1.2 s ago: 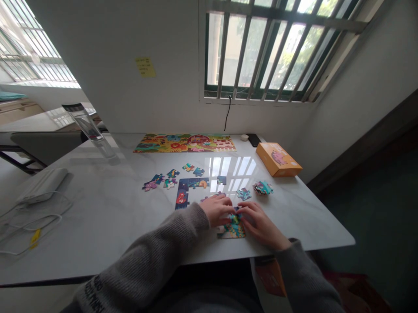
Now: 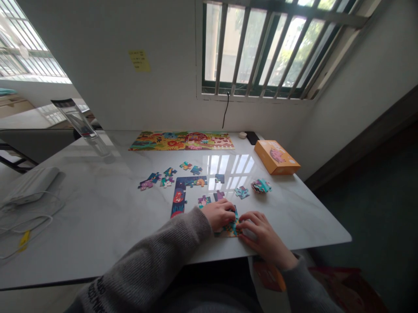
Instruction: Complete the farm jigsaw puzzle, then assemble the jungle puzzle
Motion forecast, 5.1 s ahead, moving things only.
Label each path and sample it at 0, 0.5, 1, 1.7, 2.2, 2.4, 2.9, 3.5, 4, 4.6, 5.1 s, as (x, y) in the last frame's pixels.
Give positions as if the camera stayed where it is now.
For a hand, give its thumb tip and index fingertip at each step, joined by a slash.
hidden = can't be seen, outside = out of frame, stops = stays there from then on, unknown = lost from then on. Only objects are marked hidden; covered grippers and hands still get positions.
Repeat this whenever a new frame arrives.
green and tan puzzle corner section: (227, 230) (229, 231) (230, 236) (229, 236) (226, 237) (223, 235) (214, 237) stops
teal and purple edge puzzle piece: (234, 214) (234, 213) (234, 216) (232, 218) (229, 218) (227, 216) (219, 217) stops
purple edge puzzle piece: (219, 195) (219, 195) (219, 195) (219, 195) (219, 195) (219, 195) (219, 195) (219, 195) (218, 198) (214, 195) (209, 194)
teal and pink puzzle piece: (204, 201) (204, 201) (204, 201) (204, 201) (204, 201) (204, 201) (204, 201) (204, 201) (203, 205) (196, 203) (193, 205)
L-shaped dark blue puzzle section: (180, 190) (180, 190) (180, 190) (180, 190) (179, 186) (177, 185) (171, 187) stops
left hand: (232, 220)/(234, 222) (228, 229)/(238, 224) (230, 242)/(238, 234) (201, 196)/(206, 184) (187, 201)/(189, 185) (185, 200)/(187, 185) (177, 201)/(180, 186) (181, 196)/(183, 185) (202, 211)/(201, 199) (192, 209)/(190, 198) (193, 199)/(190, 195)
right hand: (240, 233)/(238, 230) (241, 234)/(237, 230) (244, 242)/(238, 237) (242, 246)/(233, 221) (235, 242)/(227, 223) (231, 241)/(223, 222) (221, 243)/(214, 223) (227, 230)/(219, 216) (222, 200)/(221, 193) (218, 198)/(216, 191) (215, 193)/(218, 192)

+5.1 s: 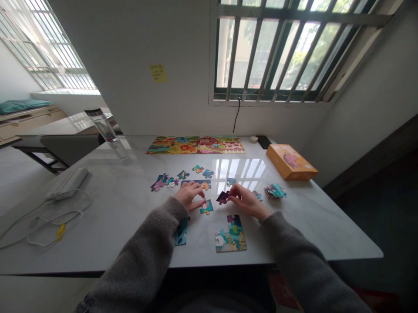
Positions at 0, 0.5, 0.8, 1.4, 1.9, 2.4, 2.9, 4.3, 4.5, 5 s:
purple edge puzzle piece: (223, 197) (218, 200) (218, 196) (217, 191) (217, 198) (215, 194) (210, 197) (231, 212) stops
left hand: (206, 202)/(203, 198) (211, 205)/(214, 193) (213, 204)/(214, 191) (212, 194)/(212, 188) (213, 192)/(212, 187) (212, 189)/(210, 183) (211, 189)/(209, 187) (217, 203)/(221, 204) (225, 216)/(234, 216) (229, 229)/(236, 220)
right hand: (228, 197)/(231, 196) (221, 193)/(222, 193) (221, 190)/(223, 190) (221, 191)/(221, 185) (219, 193)/(225, 199) (217, 197)/(220, 207) (221, 205)/(217, 196) (238, 213)/(230, 207) (238, 214)/(231, 208) (239, 212)/(233, 210)

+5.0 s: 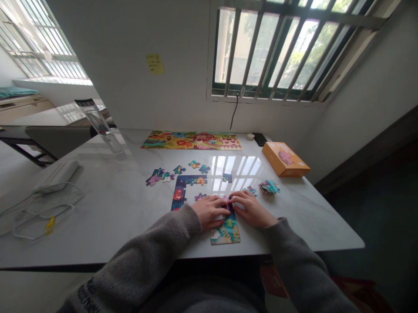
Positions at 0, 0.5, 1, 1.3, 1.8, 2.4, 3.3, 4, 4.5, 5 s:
teal leaf-pattern puzzle piece: (251, 191) (249, 193) (240, 199) (240, 199) (240, 193) (210, 188) (211, 186) (212, 187) (207, 196) (191, 224)
left hand: (224, 223)/(231, 215) (208, 198)/(211, 195) (209, 201)/(212, 198) (204, 194)/(208, 191) (207, 197)/(212, 191) (206, 194)/(210, 180) (206, 193)/(207, 179) (209, 196)/(208, 182) (174, 202)/(177, 201) (174, 227)/(178, 225)
right hand: (234, 207)/(228, 205) (254, 197)/(250, 192) (243, 203)/(242, 194) (243, 204)/(246, 198) (245, 193)/(248, 193) (215, 186)/(212, 177) (215, 186)/(218, 185) (216, 194)/(213, 181) (210, 201)/(209, 191) (196, 230)/(193, 220)

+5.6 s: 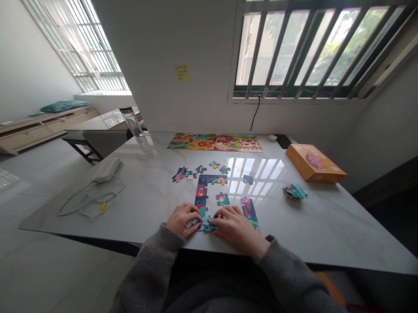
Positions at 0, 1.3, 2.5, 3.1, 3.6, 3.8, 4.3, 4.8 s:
teal and pink puzzle piece: (222, 199) (222, 199) (222, 199) (222, 198) (224, 198) (224, 198) (229, 188) (227, 183)
left hand: (200, 222)/(201, 222) (203, 229)/(206, 219) (202, 226)/(207, 217) (219, 206)/(224, 192) (219, 204)/(227, 191) (219, 204)/(228, 189) (222, 197)/(227, 180) (221, 190)/(225, 180)
right hand: (215, 232)/(210, 225) (234, 230)/(226, 217) (250, 233)/(244, 215) (253, 225)/(247, 209) (251, 208)/(245, 198) (236, 197)/(235, 197) (232, 185)/(234, 192) (234, 181)/(233, 189)

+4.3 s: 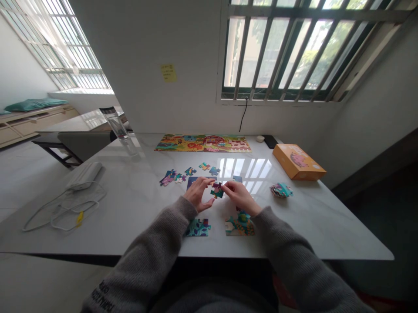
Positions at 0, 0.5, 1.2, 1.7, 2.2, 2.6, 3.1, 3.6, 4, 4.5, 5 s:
teal and pink puzzle piece: (217, 190) (215, 185) (217, 187) (219, 192) (219, 197) (217, 223) (219, 228) (226, 214) (218, 204) stops
left hand: (212, 199)/(216, 182) (210, 193)/(213, 182) (209, 194)/(212, 190) (212, 200)/(213, 194) (207, 194)/(210, 184) (208, 193)/(211, 193) (209, 196)/(212, 197) (209, 196)/(212, 197) (208, 196)/(211, 198) (204, 198)/(209, 184) (205, 224)/(204, 202)
right hand: (221, 187)/(223, 194) (222, 183)/(222, 190) (239, 179)/(234, 176) (229, 191)/(223, 185) (222, 205)/(218, 196) (222, 231)/(219, 221) (225, 237)/(222, 229) (229, 221)/(228, 212) (221, 210)/(220, 204) (227, 210)/(222, 205) (230, 231)/(227, 215)

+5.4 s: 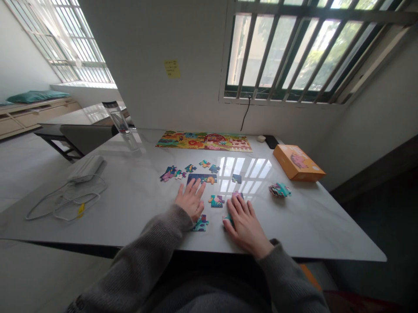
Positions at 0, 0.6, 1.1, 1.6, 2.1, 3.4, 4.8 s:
green and tan puzzle corner section: (229, 223) (243, 223) (251, 223) stops
purple edge puzzle piece: (238, 196) (251, 196) (252, 201) (252, 201) (252, 201) hidden hidden
dark blue corner puzzle piece: (236, 178) (236, 178) (236, 178) (241, 177) (246, 177) stops
purple and pink puzzle piece: (166, 177) (166, 177) (166, 177) (166, 177) (166, 177) (175, 174) (224, 186)
left hand: (201, 203)/(205, 185) (197, 203)/(203, 188) (199, 201)/(202, 188) (201, 201)/(201, 188) (201, 201)/(201, 188) (177, 178)/(173, 170) (219, 193)/(220, 181)
right hand: (226, 220)/(226, 201) (241, 218)/(241, 200) (244, 189)/(239, 181) (243, 181)/(240, 179) (241, 179)/(237, 177) (232, 187)/(228, 186) (227, 187)/(231, 194)

